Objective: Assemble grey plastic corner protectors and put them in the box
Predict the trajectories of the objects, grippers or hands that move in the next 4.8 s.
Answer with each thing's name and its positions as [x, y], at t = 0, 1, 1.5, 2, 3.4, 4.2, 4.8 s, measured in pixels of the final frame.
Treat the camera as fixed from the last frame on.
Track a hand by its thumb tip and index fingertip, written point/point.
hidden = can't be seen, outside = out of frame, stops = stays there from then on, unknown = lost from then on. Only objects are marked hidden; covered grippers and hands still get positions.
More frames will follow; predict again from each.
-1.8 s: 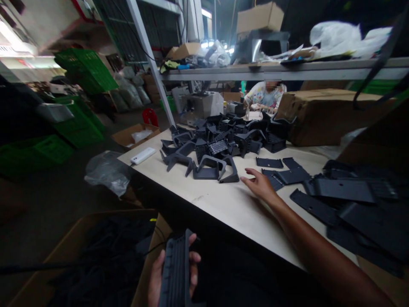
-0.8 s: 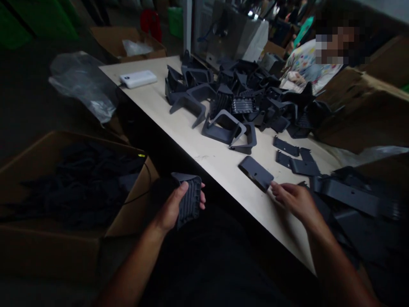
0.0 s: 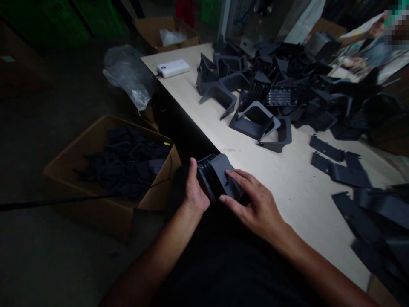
ribbed grey plastic corner bracket: [207, 177] [202, 168] [201, 164] [193, 170] [199, 194] [200, 177] [199, 178]
flat grey plastic plate with keyhole: [226, 177] [214, 170] [215, 171] [205, 182] [217, 198] [210, 164] [207, 189]
left hand: [193, 157]/[219, 158] [195, 153]/[219, 159] [199, 149]/[215, 147] [183, 144]/[189, 154] [207, 177]/[198, 187] [193, 167]/[194, 176] [202, 163]/[209, 168]
right hand: [225, 198]/[228, 171] [212, 193]/[214, 169] [217, 144]/[208, 144] [204, 175]/[199, 167] [214, 174]/[219, 188] [214, 169]/[209, 179] [208, 192]/[201, 195]

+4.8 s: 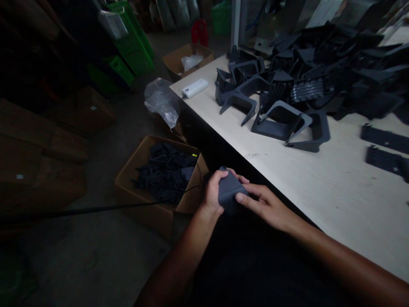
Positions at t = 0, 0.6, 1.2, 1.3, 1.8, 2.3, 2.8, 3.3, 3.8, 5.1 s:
ribbed grey plastic corner bracket: [226, 184] [220, 188] [228, 187] [227, 184] [231, 185] [241, 169] [232, 178] [219, 179] [218, 185] hidden
flat grey plastic plate with keyhole: [234, 194] [232, 198] [246, 193] [243, 182] [240, 173] [247, 187] [239, 187] [228, 194] [234, 195] hidden
left hand: [227, 171]/[234, 174] [215, 171]/[220, 173] [222, 172]/[228, 181] [224, 172]/[226, 180] [222, 181]/[224, 183] [222, 167]/[236, 167] [226, 163]/[236, 166] [211, 163]/[219, 166] [207, 184]/[208, 196] [212, 190]/[212, 186]
right hand: [235, 198]/[229, 200] [241, 191]/[235, 194] [247, 176]/[248, 190] [253, 164]/[248, 167] [263, 161]/[262, 160] [260, 177]/[250, 173] [244, 188]/[238, 187] [241, 187]/[229, 182] [227, 175]/[226, 185] [234, 167]/[228, 166]

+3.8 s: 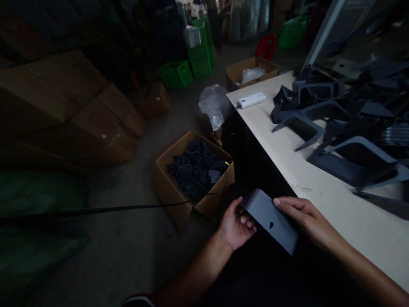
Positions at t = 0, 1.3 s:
left hand: [242, 198]/[242, 211] [242, 205]/[243, 200]
right hand: [273, 201]/[266, 209] [283, 195]/[275, 191]

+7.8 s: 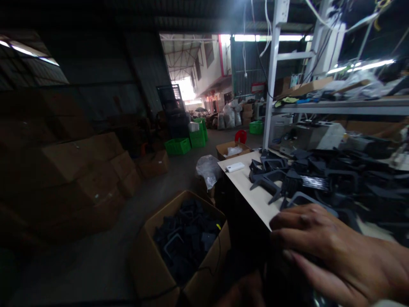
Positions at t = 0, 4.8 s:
bottle in black sleeve: [284, 281] [331, 262]
shiny metal bottle cap: [304, 269] outside
left hand: [294, 271]/[294, 256] outside/[335, 241]
right hand: [290, 251]/[284, 256] outside

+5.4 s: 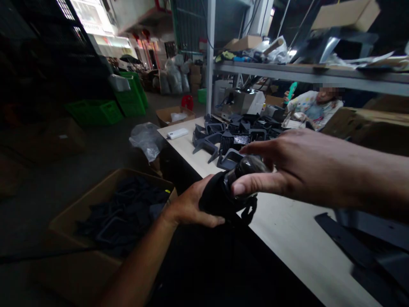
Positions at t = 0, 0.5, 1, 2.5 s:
bottle in black sleeve: [224, 196] [217, 198] [213, 198] [230, 163]
shiny metal bottle cap: [251, 173] [239, 180] [230, 181] [238, 136]
left hand: [222, 223]/[229, 185] [215, 223]/[221, 186] [210, 225]/[217, 193] [235, 181]/[229, 157]
right hand: [242, 180]/[244, 153] [227, 158]/[255, 177] [227, 186]/[227, 170] [223, 172]/[226, 151]

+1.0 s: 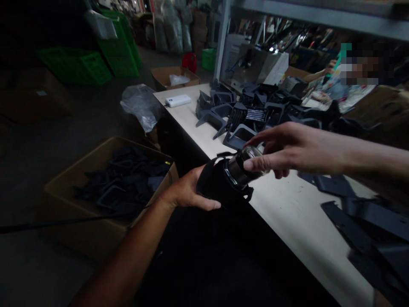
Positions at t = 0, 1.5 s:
bottle in black sleeve: [222, 181] [253, 140]
shiny metal bottle cap: [251, 164] [270, 102]
left hand: [218, 211]/[227, 175] [256, 164]/[248, 132]
right hand: [249, 169]/[244, 149] [250, 151]/[251, 122]

